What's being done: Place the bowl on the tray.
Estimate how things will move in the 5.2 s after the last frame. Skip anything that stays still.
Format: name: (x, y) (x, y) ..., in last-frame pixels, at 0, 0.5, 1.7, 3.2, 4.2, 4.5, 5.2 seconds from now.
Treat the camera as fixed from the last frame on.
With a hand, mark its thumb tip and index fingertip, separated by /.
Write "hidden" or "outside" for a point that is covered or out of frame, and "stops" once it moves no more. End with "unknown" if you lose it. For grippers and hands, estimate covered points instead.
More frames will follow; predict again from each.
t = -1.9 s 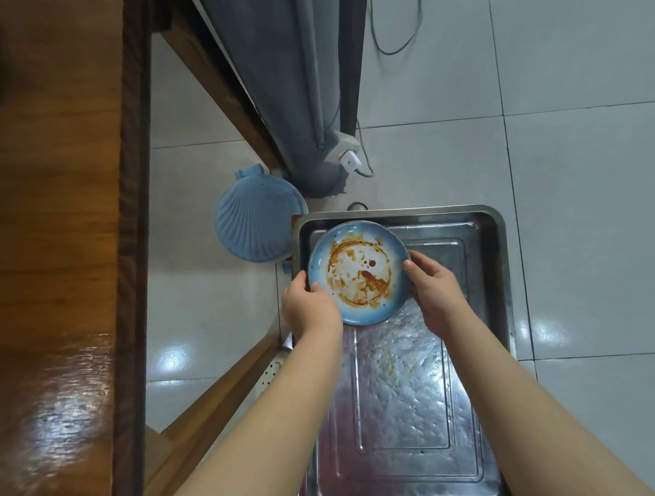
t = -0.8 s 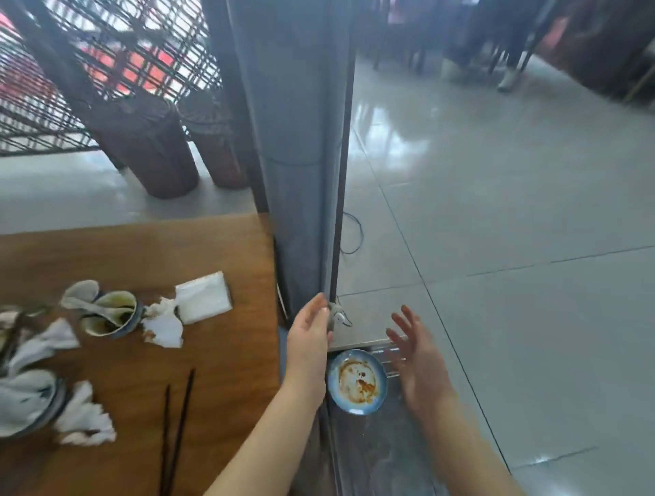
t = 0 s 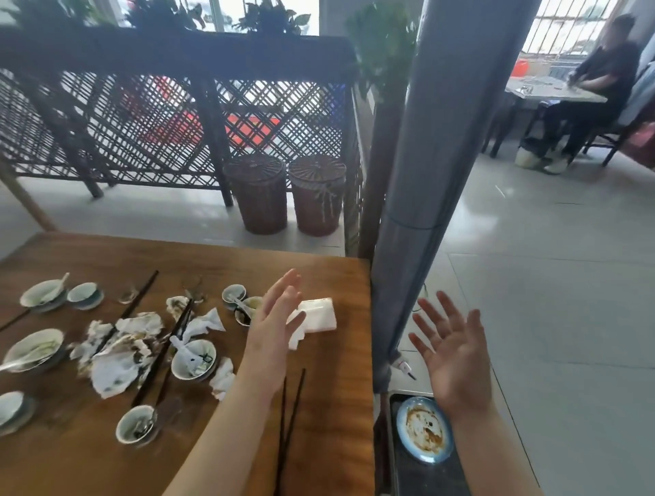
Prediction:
bowl with spoon, brown sauce and a dark scrap: (34, 351) (34, 351) (34, 351) (25, 357) (7, 321) (21, 316) (58, 308)
left hand: (294, 287)/(300, 271) (66, 470)/(76, 431) outside outside/(5, 347) outside outside (18, 304)/(24, 312)
right hand: (470, 308)/(435, 290) (350, 346)/(323, 332) outside (30, 337)/(54, 338) outside/(32, 319) (18, 315)/(25, 317) (52, 308)/(59, 310)

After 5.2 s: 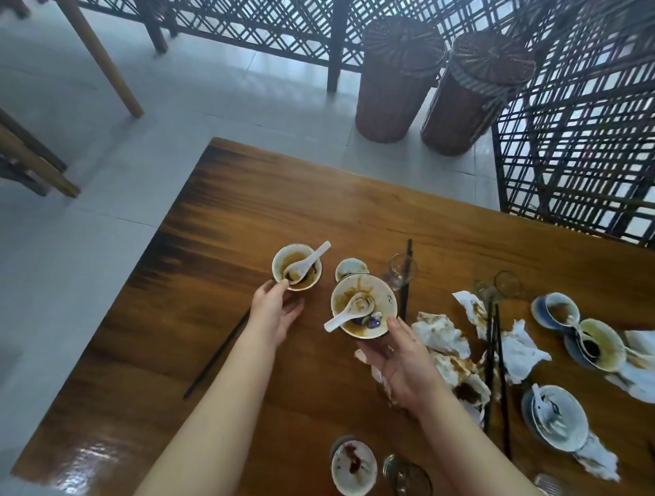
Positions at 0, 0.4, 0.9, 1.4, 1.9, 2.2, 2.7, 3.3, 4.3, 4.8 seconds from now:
bowl with spoon, brown sauce and a dark scrap: (363, 306) (368, 305) (392, 320) (473, 366) outside outside outside outside outside outside
bowl with spoon and brown sauce: (297, 267) (292, 275) (300, 289) (372, 315) (584, 437) outside outside outside outside outside
left hand: (290, 281)/(279, 282) (286, 289)/(278, 287) (288, 309)/(293, 300) (352, 336)/(354, 323) (557, 459)/(553, 443) outside outside outside outside outside
right hand: (382, 319)/(371, 312) (387, 318)/(376, 311) (416, 335)/(398, 326) (493, 387)/(473, 372) outside outside outside outside outside outside

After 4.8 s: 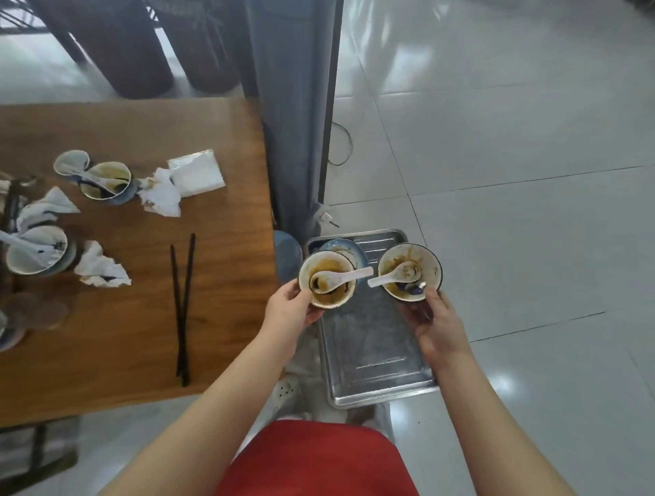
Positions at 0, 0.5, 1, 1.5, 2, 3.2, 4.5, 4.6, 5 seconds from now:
bowl with spoon, brown sauce and a dark scrap: (409, 272) (385, 292) (370, 309) (367, 305) (367, 303) stops
bowl with spoon and brown sauce: (327, 279) (334, 299) (330, 309) (333, 304) (334, 306) (339, 309) stops
left hand: (315, 285)/(318, 279) (320, 301)/(320, 292) (313, 310)/(313, 299) (315, 300)/(312, 293) (322, 303)/(317, 298) (130, 65)/(144, 38) unknown
right hand: (426, 289)/(416, 280) (400, 295)/(393, 288) (382, 306)/(376, 302) (378, 298)/(376, 295) (380, 292)/(376, 294) (374, 66)/(347, 45) unknown

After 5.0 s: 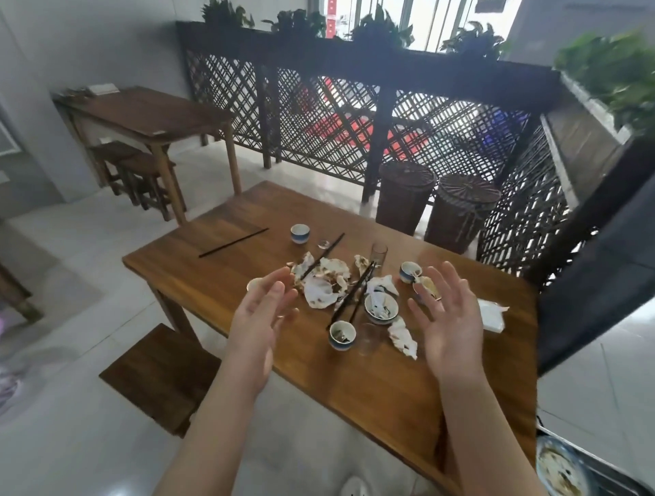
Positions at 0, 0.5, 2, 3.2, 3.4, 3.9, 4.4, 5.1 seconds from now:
white bowl with spoon and food scraps: (381, 307) (381, 307) (381, 309) (390, 281) (389, 280) (392, 273) (396, 272) (511, 390)
bowl with spoon and dark soy sauce: (427, 288) (427, 288) (427, 288) (428, 294) (428, 294) (435, 286) (451, 295) (614, 456)
left hand: (280, 281)/(289, 270) (356, 261)/(361, 257) (372, 307)/(366, 307) (380, 278)/(379, 275) (378, 276)/(378, 273) (381, 267)/(378, 265) (380, 267)/(383, 264) (495, 379)/(494, 376)
right hand: (458, 278)/(441, 264) (468, 258)/(456, 252) (463, 279)/(455, 276) (433, 296)/(439, 301) (432, 295)/(439, 298) (445, 286)/(445, 287) (458, 301)/(462, 303) (640, 494)/(626, 479)

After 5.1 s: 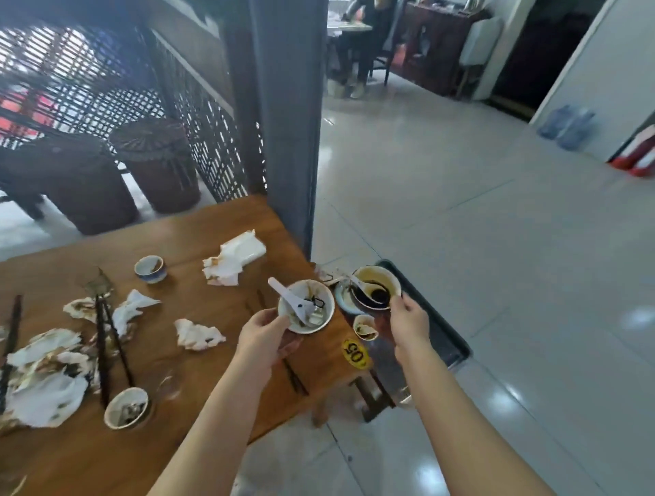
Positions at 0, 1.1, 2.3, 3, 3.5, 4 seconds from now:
white bowl with spoon and food scraps: (306, 307) (401, 287) (396, 357) (391, 351) (390, 354) (395, 349)
bowl with spoon and dark soy sauce: (375, 288) (457, 274) (429, 337) (414, 338) stops
left hand: (291, 315)/(289, 311) (389, 291)/(386, 287) (390, 366)/(387, 358) (383, 358)/(378, 353) (376, 358)/(367, 355) (388, 350)/(384, 351)
right hand: (395, 299)/(386, 296) (466, 289)/(460, 279) (438, 340)/(431, 336) (424, 342)/(417, 336) (424, 341)/(419, 343) (432, 332)/(433, 332)

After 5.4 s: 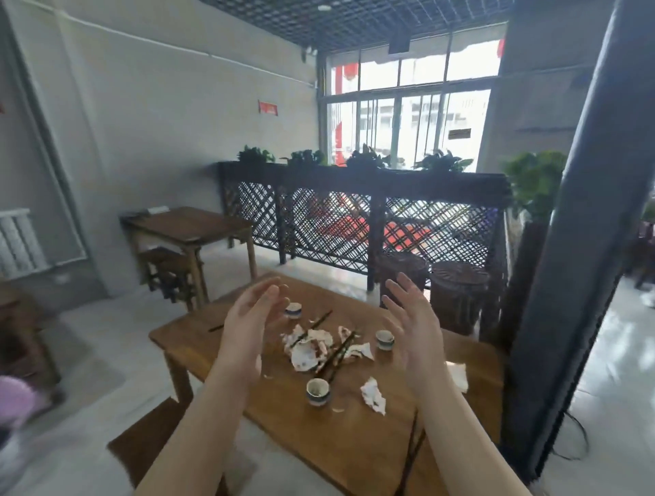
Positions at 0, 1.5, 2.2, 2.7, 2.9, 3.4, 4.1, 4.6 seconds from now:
small blue and white teacup: hidden (241, 333) (244, 357) (240, 353) (244, 337) (260, 313) (275, 319) (277, 322)
left hand: (275, 290)/(281, 282) (240, 321)/(242, 316) (243, 360)/(245, 345) (240, 356)/(240, 343) (245, 340)/(244, 328) (262, 317)/(260, 304) (276, 323)/(275, 309) (278, 327)/(278, 312)
right hand: (409, 290)/(398, 276) (289, 298)/(285, 299) (259, 289)/(267, 298) (259, 288)/(270, 300) (273, 304)/(275, 303) (288, 324)/(298, 317) (281, 356)/(306, 347) (293, 384)/(305, 363)

